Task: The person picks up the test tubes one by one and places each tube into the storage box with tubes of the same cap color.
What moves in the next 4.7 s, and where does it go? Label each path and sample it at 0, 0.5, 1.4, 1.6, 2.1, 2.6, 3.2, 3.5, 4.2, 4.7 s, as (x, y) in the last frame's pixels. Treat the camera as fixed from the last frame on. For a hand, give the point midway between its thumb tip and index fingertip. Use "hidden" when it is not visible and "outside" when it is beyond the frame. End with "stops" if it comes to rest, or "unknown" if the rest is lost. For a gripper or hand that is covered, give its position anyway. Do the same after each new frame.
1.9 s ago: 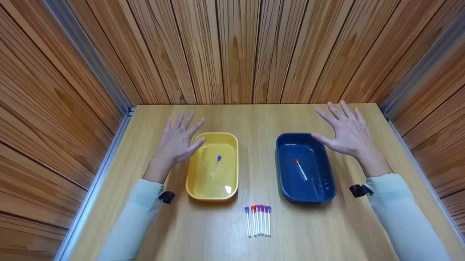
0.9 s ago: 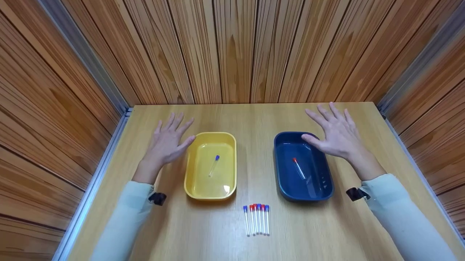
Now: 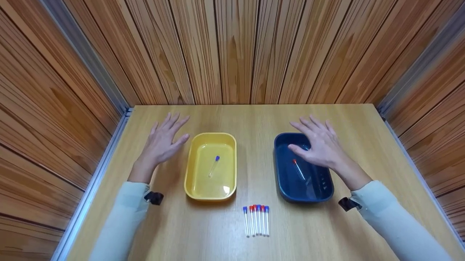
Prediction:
left hand: (192, 127) (192, 131) (190, 141) (190, 144) (192, 150) (193, 153) (194, 156) stops
right hand: (294, 135) (282, 146) (270, 168) (269, 173) (269, 180) (269, 187) (267, 201) (266, 205) (267, 220) (268, 220)

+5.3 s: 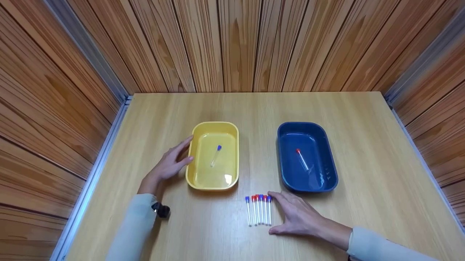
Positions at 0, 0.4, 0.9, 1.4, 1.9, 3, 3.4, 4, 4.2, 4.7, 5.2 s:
test tube with blue cap: (270, 210) (270, 210) (270, 210) (270, 210) (270, 207) (253, 181) (239, 175) (227, 157) (223, 154) (218, 148) (212, 145)
right hand: (271, 212) (271, 212) (271, 212) (272, 211) (271, 208) (253, 183) (241, 175) (229, 158) (225, 154) (219, 149) (214, 145)

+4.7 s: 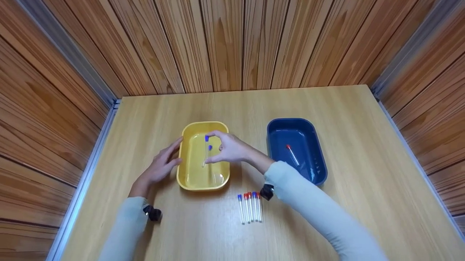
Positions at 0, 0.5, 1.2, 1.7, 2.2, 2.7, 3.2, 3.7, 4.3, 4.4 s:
test tube with blue cap: (207, 148) (202, 145) (195, 145) (194, 150) (195, 156) stops
right hand: (209, 149) (204, 145) (197, 145) (197, 149) (197, 158) (198, 157) (199, 156) (200, 156) (198, 147) (198, 145)

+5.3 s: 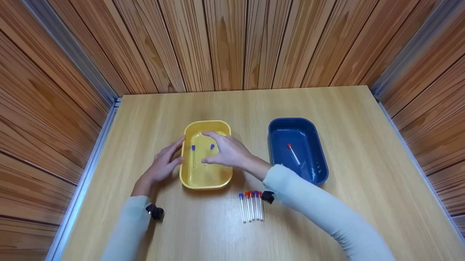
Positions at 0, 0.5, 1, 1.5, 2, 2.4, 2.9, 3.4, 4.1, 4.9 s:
test tube with blue cap: (256, 205) (256, 205) (256, 205) (256, 205) (256, 205) (256, 205) (256, 205) (255, 206) (257, 207) (255, 194)
right hand: (206, 147) (212, 158) (227, 170) (240, 191) (252, 200) (257, 205) (256, 207) (256, 207) (257, 208) (255, 195)

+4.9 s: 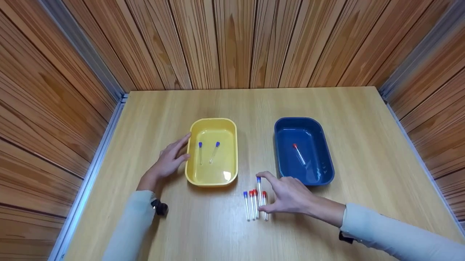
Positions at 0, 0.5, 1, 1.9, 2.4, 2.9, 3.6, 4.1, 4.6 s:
test tube with blue cap: (259, 192) (256, 177) (251, 161) (233, 143) (220, 142) (211, 141) (205, 138) (206, 139) (206, 142)
right hand: (260, 193) (257, 177) (252, 161) (235, 143) (223, 142) (213, 142) (208, 138) (208, 139) (208, 144)

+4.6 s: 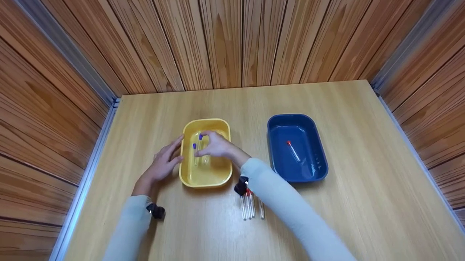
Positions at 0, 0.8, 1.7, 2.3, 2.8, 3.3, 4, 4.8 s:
right hand: (201, 145) (201, 149) (202, 153) (203, 152) (200, 149) (198, 150) (201, 150) (207, 161)

